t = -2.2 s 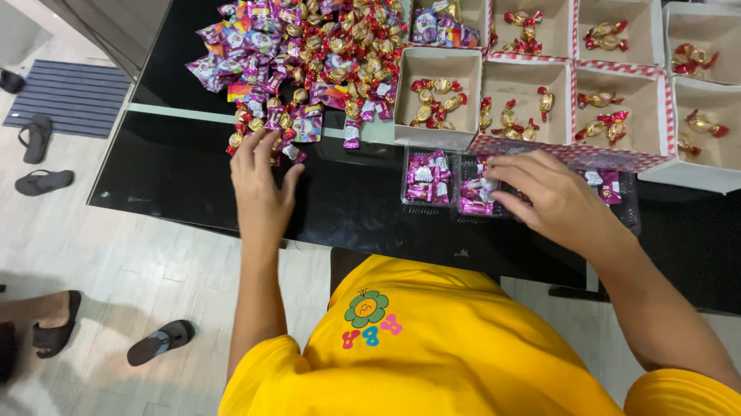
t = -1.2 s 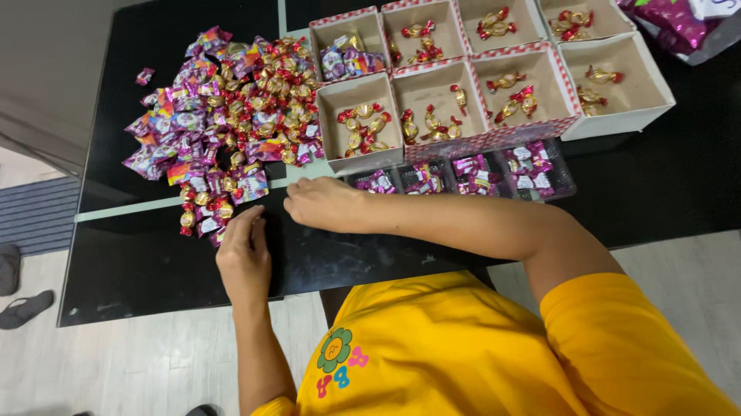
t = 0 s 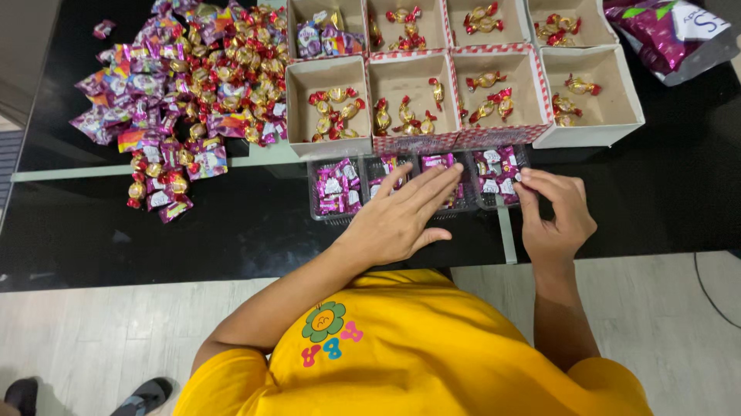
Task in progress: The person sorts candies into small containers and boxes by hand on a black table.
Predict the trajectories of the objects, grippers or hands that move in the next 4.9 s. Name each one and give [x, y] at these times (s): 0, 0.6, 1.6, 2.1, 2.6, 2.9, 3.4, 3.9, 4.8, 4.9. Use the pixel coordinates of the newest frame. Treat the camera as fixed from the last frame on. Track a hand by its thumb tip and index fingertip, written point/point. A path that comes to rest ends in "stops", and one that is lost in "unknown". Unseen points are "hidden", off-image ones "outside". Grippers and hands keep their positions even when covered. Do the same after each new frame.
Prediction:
purple multicolored candy packet: [208, 158] [208, 158] [227, 168] [314, 53] hidden hidden hidden hidden hidden hidden
left hand: [449, 240]/[451, 187] [388, 235]/[344, 169] [235, 179]/[218, 158] [328, 66]/[302, 35] [247, 48]/[231, 32] [246, 88]/[236, 67] [255, 67]/[256, 58] [384, 71]/[381, 52] outside [541, 18]/outside
right hand: [517, 179]/[527, 178] [486, 202]/[505, 168] [493, 194]/[518, 169] [505, 196]/[524, 177] [510, 193]/[528, 172] [509, 191]/[526, 174] [516, 191]/[529, 176] [539, 124]/[561, 105] [645, 58]/[649, 50] [642, 62]/[646, 53]

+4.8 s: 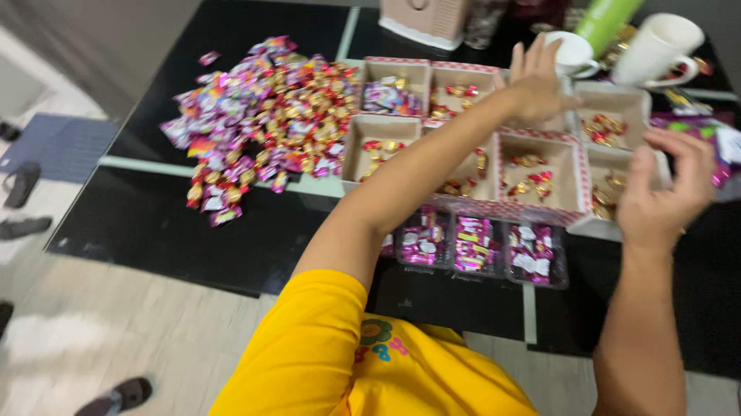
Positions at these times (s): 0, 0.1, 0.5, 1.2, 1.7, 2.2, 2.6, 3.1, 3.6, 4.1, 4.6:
gold candy with red twisted ends: hidden hidden hidden hidden hidden [299, 149] [298, 157] [291, 150] [247, 122] [253, 130] hidden
left hand: [567, 92]/[557, 48] [554, 108]/[538, 38] [279, 122]/[272, 95] [275, 151]/[275, 142] [301, 163]/[293, 144] [305, 155]/[304, 142] [302, 166]/[297, 150] [297, 159]/[289, 145] [258, 128]/[246, 117] [257, 137]/[247, 123] [276, 187]/[269, 168]
right hand: [641, 157]/[645, 151] [640, 160]/[643, 153] [533, 148]/[530, 142] [297, 144]/[297, 139] [310, 144]/[305, 116] [580, 102]/[586, 90] [664, 115]/[660, 109] [556, 167]/[561, 151] [295, 192]/[278, 171] [299, 165]/[296, 164] [298, 160]/[289, 158]

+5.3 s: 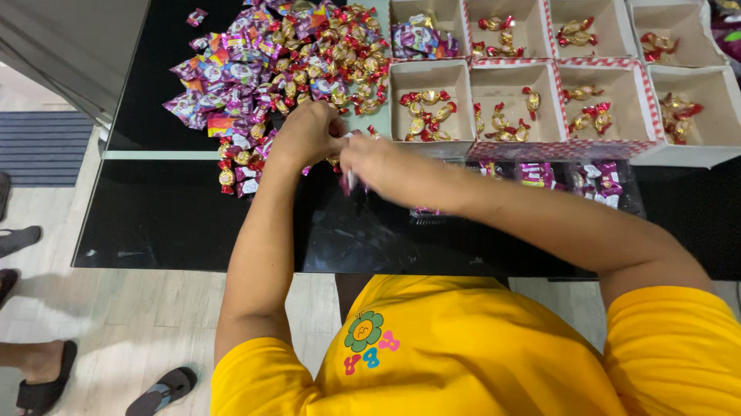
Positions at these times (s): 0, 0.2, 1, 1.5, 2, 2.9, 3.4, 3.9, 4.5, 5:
small purple wrapped candy: [351, 181] [393, 227] [393, 227] [386, 235] [426, 263] hidden hidden hidden hidden hidden
small purple wrapped candy: hidden hidden hidden [363, 181] [375, 199] hidden hidden hidden hidden hidden
gold candy with red twisted ends: hidden [378, 140] [378, 140] [378, 140] [378, 140] hidden hidden [389, 101] hidden hidden
left hand: [345, 148]/[335, 134] [347, 140]/[339, 132] [428, 172]/[428, 151] [368, 203]/[381, 172] [383, 208]/[390, 189] [440, 140]/[444, 105] [388, 136]/[388, 104] [385, 118]/[386, 103] [524, 127]/[530, 99] [349, 58]/[350, 30]
right hand: [356, 172]/[352, 169] [363, 186]/[357, 181] [550, 182]/[549, 169] [420, 267]/[400, 246] [451, 281]/[445, 272] [626, 198]/[638, 186] [637, 198]/[645, 191] [640, 193]/[649, 186] [659, 194]/[661, 190] [662, 197]/[663, 191]

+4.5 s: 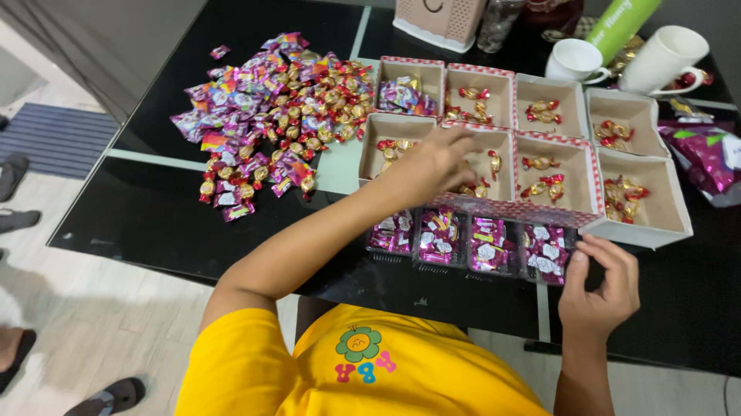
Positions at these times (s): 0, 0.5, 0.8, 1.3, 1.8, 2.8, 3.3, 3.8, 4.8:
left hand: [466, 176]/[471, 152] [335, 101]/[339, 79] [343, 109]/[344, 99] [416, 88]/[418, 79] [510, 102]/[532, 89] [233, 214]/[211, 187] [248, 227]/[224, 195] [254, 215]/[244, 188] [560, 185]/[563, 168]
right hand: [581, 251]/[582, 248] [585, 255]/[585, 249] [585, 252]/[585, 250] [598, 256]/[601, 249] [601, 258]/[605, 252] [416, 216]/[403, 199] [276, 190]/[256, 182] [269, 184]/[265, 178] [674, 174]/[687, 168]

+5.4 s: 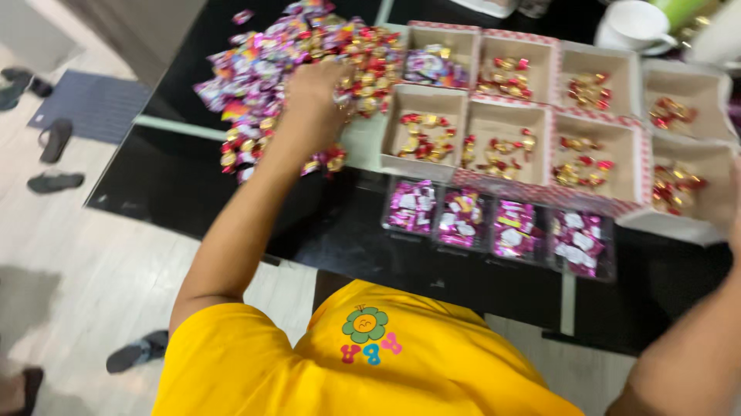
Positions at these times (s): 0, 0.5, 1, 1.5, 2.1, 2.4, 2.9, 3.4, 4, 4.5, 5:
purple and orange candy packet: hidden hidden hidden hidden hidden hidden hidden hidden [215, 87] [185, 48] [299, 60]
gold candy with red twisted ends: hidden hidden [437, 105] [653, 108] hidden hidden hidden hidden hidden hidden hidden
left hand: [357, 110]/[354, 74] [317, 105]/[309, 95] [430, 114]/[429, 92] [512, 160]/[523, 128] [297, 104]/[300, 95] [301, 117]/[301, 99] [289, 143]/[294, 117] [225, 89]/[213, 76] [237, 113]/[205, 80] [195, 48]/[166, 29] [285, 64]/[270, 49]

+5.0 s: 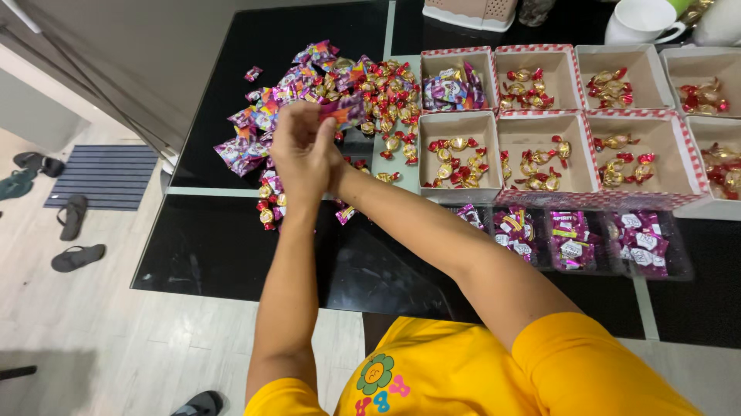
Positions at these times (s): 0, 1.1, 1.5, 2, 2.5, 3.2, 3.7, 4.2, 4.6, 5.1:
purple and orange candy packet: [342, 111] [296, 101] [320, 108] [370, 147] [381, 234] [380, 246] stops
purple multicolored candy packet: hidden [308, 133] [453, 62] hidden hidden hidden hidden hidden hidden hidden
left hand: [330, 119]/[315, 107] [290, 115]/[265, 106] [310, 119]/[287, 107] [364, 150]/[360, 133] [376, 250]/[386, 239] [345, 221]/[334, 202] [350, 215]/[329, 198] [340, 218]/[333, 211] [441, 242]/[431, 219] [314, 229]/[312, 220]
right hand: [294, 137]/[289, 138] [317, 141]/[319, 132] [452, 82]/[453, 55] [464, 78]/[467, 51] [508, 221]/[500, 197] [533, 255]/[526, 257] [538, 253]/[534, 253] [541, 256]/[537, 253] [544, 255]/[538, 253] [549, 253]/[544, 250]

